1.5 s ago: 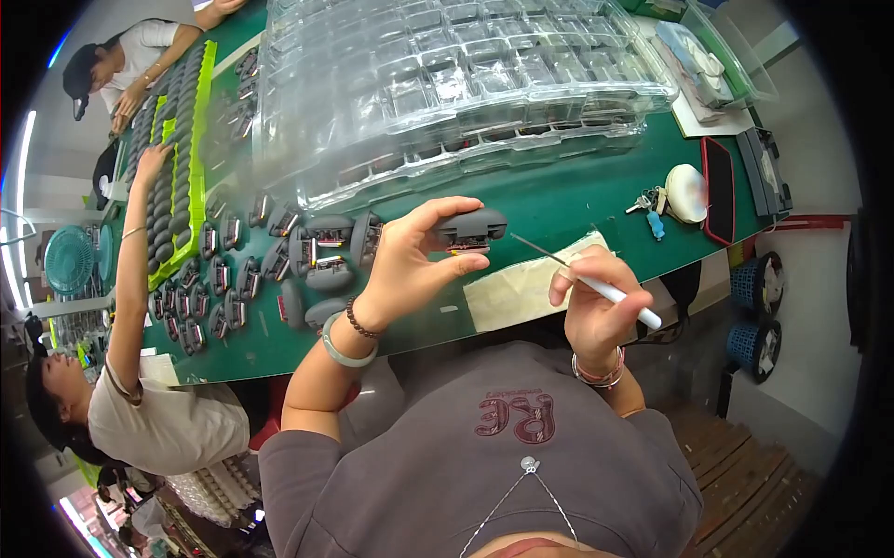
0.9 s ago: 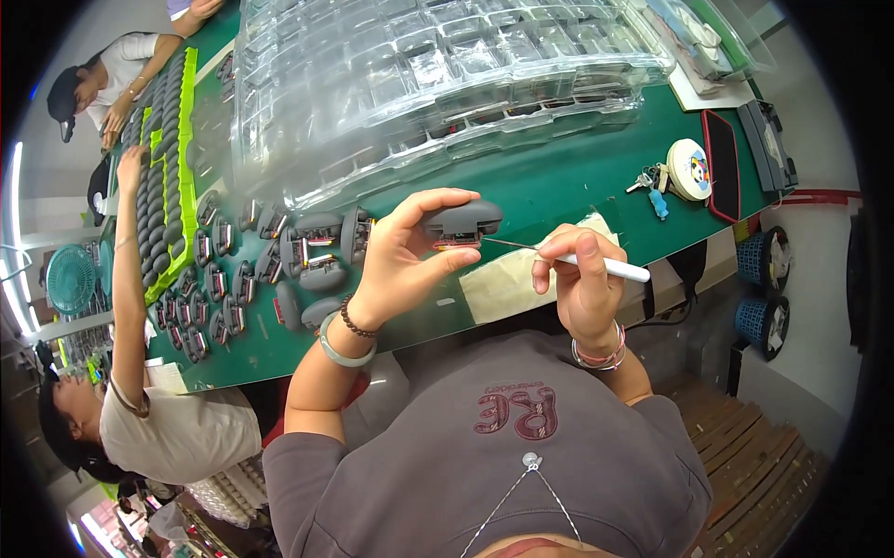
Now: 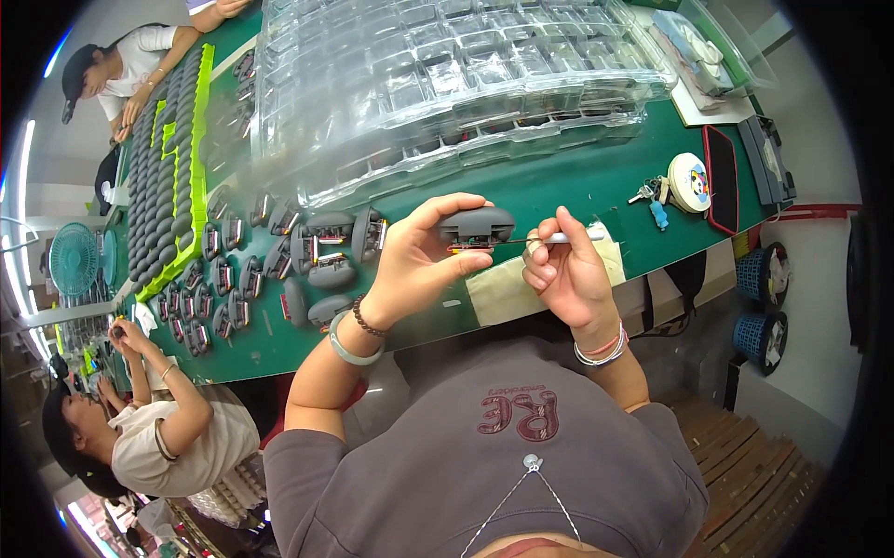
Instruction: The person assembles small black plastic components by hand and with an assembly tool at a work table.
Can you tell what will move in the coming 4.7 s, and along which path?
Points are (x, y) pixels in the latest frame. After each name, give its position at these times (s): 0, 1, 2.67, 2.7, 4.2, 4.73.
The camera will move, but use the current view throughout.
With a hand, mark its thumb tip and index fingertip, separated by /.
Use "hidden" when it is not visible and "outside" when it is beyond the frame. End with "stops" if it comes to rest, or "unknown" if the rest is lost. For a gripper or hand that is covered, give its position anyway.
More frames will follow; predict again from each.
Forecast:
white-handled assembly tool: (550, 239) (554, 244) (572, 212) (567, 215) (557, 268) (570, 251)
black oval plastic component: hidden hidden hidden hidden outside (406, 67)
left hand: (489, 261)/(481, 199) (490, 264)/(485, 203) (175, 282)/(169, 293) (174, 284)/(168, 295) outside (415, 83)/(418, 56)
right hand: (567, 211)/(548, 232) (575, 214)/(551, 239) (570, 225)/(566, 216) (565, 232)/(564, 215) (544, 263)/(539, 249) (548, 246)/(547, 240)

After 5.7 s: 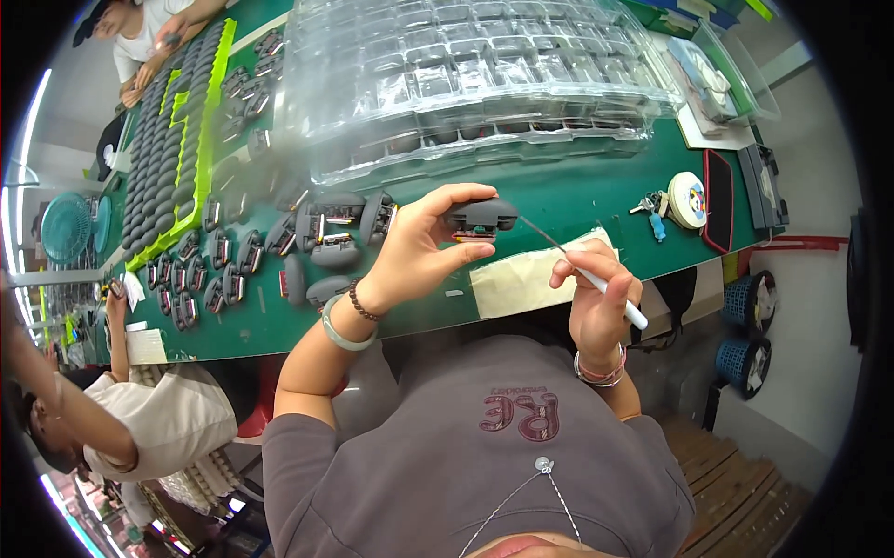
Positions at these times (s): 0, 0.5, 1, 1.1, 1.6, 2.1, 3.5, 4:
white-handled assembly tool: (584, 272) (577, 279) (573, 265) (571, 262) (559, 254) (572, 264) (559, 253) (586, 273)
black oval plastic component: (481, 219) (486, 228) (491, 236) (492, 237) (493, 233) (489, 230) (490, 236) (487, 224)
left hand: (491, 247)/(492, 191) (494, 263)/(495, 202) (497, 267)/(502, 209) (497, 269)/(502, 210) (498, 268)/(501, 207) (499, 260)/(500, 202) (498, 268)/(499, 207) (500, 257)/(496, 196)
right hand: (625, 278)/(569, 250) (607, 268)/(550, 273) (604, 238)/(555, 264) (600, 233)/(558, 260) (579, 228)/(555, 251) (607, 240)/(559, 257) (581, 226)/(557, 250) (625, 254)/(574, 270)

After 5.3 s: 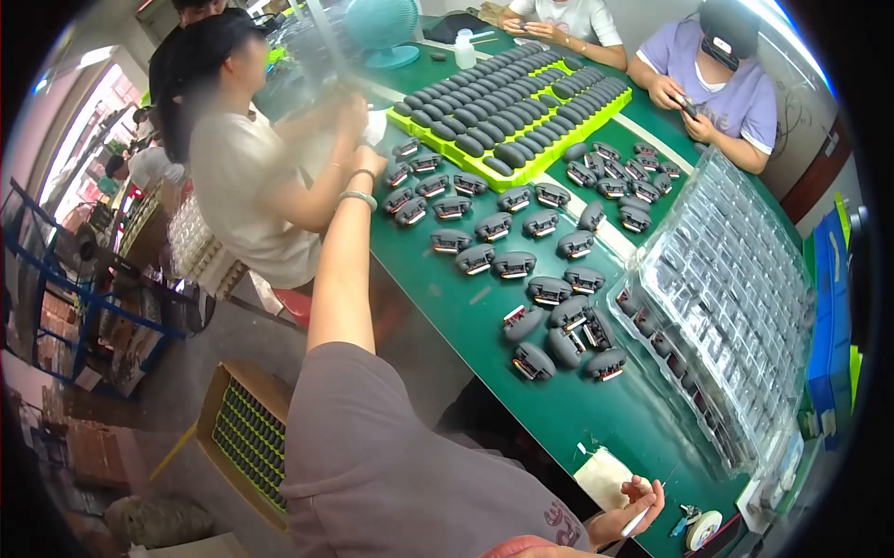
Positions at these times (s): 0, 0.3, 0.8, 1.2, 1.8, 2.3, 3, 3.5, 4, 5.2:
white-handled assembly tool: (647, 508) (647, 496) (633, 490) (635, 484) (679, 490) (679, 499) (659, 502) (661, 500) (655, 499) (652, 492)
black oval plastic component: hidden hidden (811, 297) (809, 307) (715, 453) (664, 437) (662, 439) (658, 446) stops
left hand: (385, 157)/(370, 154) (525, 110)/(522, 98) (808, 301)/(802, 285) (815, 304)/(810, 296) (694, 441)/(725, 437) (640, 451)/(673, 426) (636, 449)/(672, 428) (633, 455)/(669, 436) (632, 455)/(667, 436) (636, 463)/(667, 436)
right hand: (657, 497)/(658, 480) (646, 484)/(649, 474) (619, 484)/(637, 474) (614, 483)/(636, 473) (670, 486)/(676, 476) (669, 510)/(680, 475) (678, 517)/(651, 492) (682, 507)/(653, 490) (678, 504)/(654, 492) (676, 495)/(658, 489)

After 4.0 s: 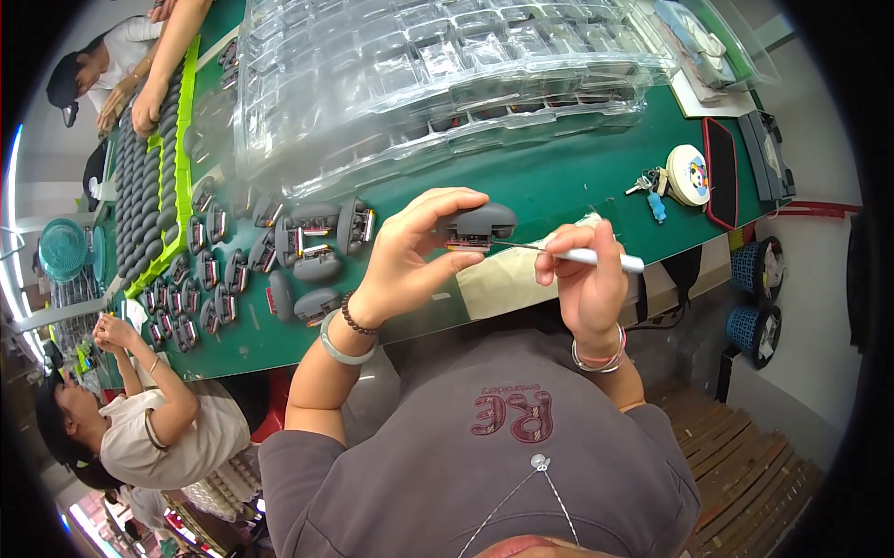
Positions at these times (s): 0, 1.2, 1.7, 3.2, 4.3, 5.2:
white-handled assembly tool: (568, 254) (559, 247) (565, 253) (564, 249) (548, 247) (597, 217)
black oval plastic component: (479, 226) (480, 231) (473, 221) (178, 125) hidden hidden
left hand: (477, 258)/(482, 200) (483, 265)/(481, 201) (479, 252)/(475, 192) (187, 128)/(177, 120) outside (514, 110)/(528, 79)
right hand: (608, 221)/(555, 252) (597, 212)/(557, 243) (612, 232)/(552, 249) (541, 247)/(533, 235) (506, 275)/(514, 245) (539, 232)/(560, 181)

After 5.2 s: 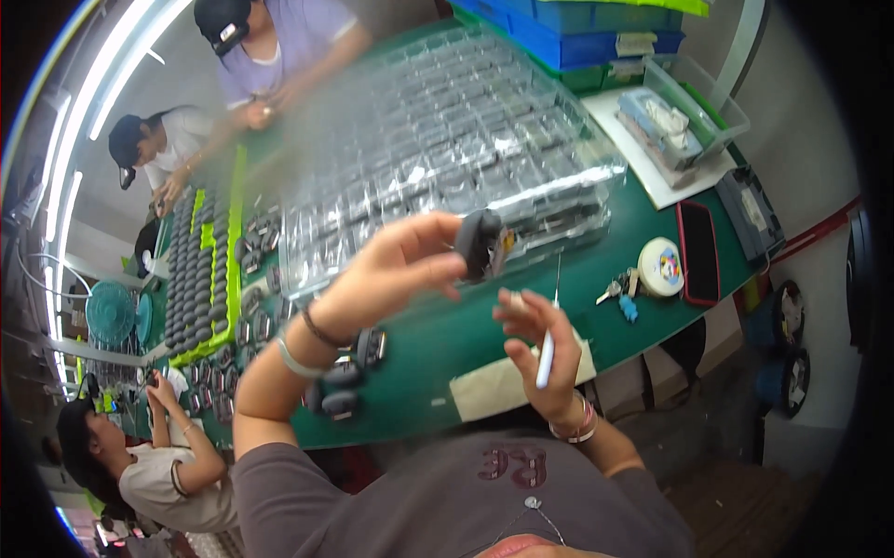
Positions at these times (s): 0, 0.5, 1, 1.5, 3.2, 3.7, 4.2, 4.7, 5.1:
white-handled assembly tool: (550, 328) (535, 355) (555, 379) (532, 384) (533, 359) (525, 400) (518, 398) (519, 398) (562, 373)
black oval plastic component: (479, 244) (457, 356) (455, 342) (457, 351) (465, 354) (458, 345) (460, 347) (460, 346) (451, 345)
left hand: (459, 261)/(475, 229) (478, 387)/(476, 322) (469, 372)/(463, 316) (468, 377)/(466, 329) (474, 385)/(474, 332) (472, 367)/(467, 322) (475, 372)/(470, 322) (474, 367)/(470, 322) (467, 364)/(460, 320)
right hand: (501, 346)/(518, 303) (485, 362)/(484, 348) (536, 395)/(522, 358) (584, 376)/(517, 383) (568, 322)/(527, 356) (559, 403)/(515, 392) (540, 400)/(507, 388) (539, 401)/(507, 389) (592, 371)/(554, 362)

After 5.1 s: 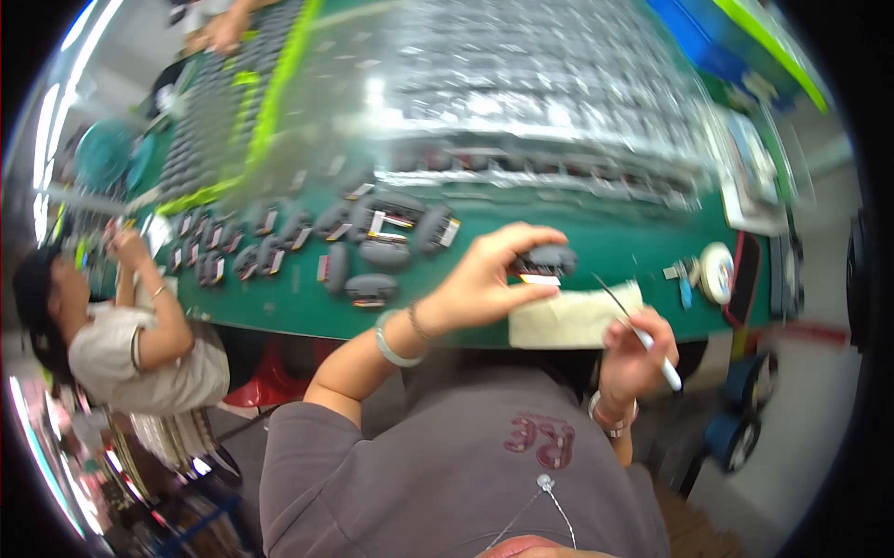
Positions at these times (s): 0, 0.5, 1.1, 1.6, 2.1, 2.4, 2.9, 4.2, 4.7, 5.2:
white-handled assembly tool: (640, 332) (669, 305) (662, 309) (739, 165) (739, 152) (764, 356) outside hidden hidden hidden
black oval plastic component: (543, 264) (289, 74) hidden hidden hidden hidden hidden hidden hidden hidden
clear plastic compartment tray: (545, 70) (545, 70) (545, 70) (574, 55) (614, 70) (709, 164) hidden hidden hidden hidden
left hand: (553, 291)/(562, 241) (299, 72)/(286, 64) (323, 34)/(310, 35) (412, 44)/(398, 43) (651, 38)/(656, 37) (668, 20)/(675, 21) (806, 232)/(812, 187) (753, 490)/(758, 482) (740, 476)/(743, 474) (735, 472)/(736, 470)
right hand: (670, 340)/(632, 319) (682, 309)/(666, 279) (653, 292)/(650, 284) (729, 151)/(748, 157) (720, 140)/(744, 150) (757, 335)/(771, 344) outside unknown

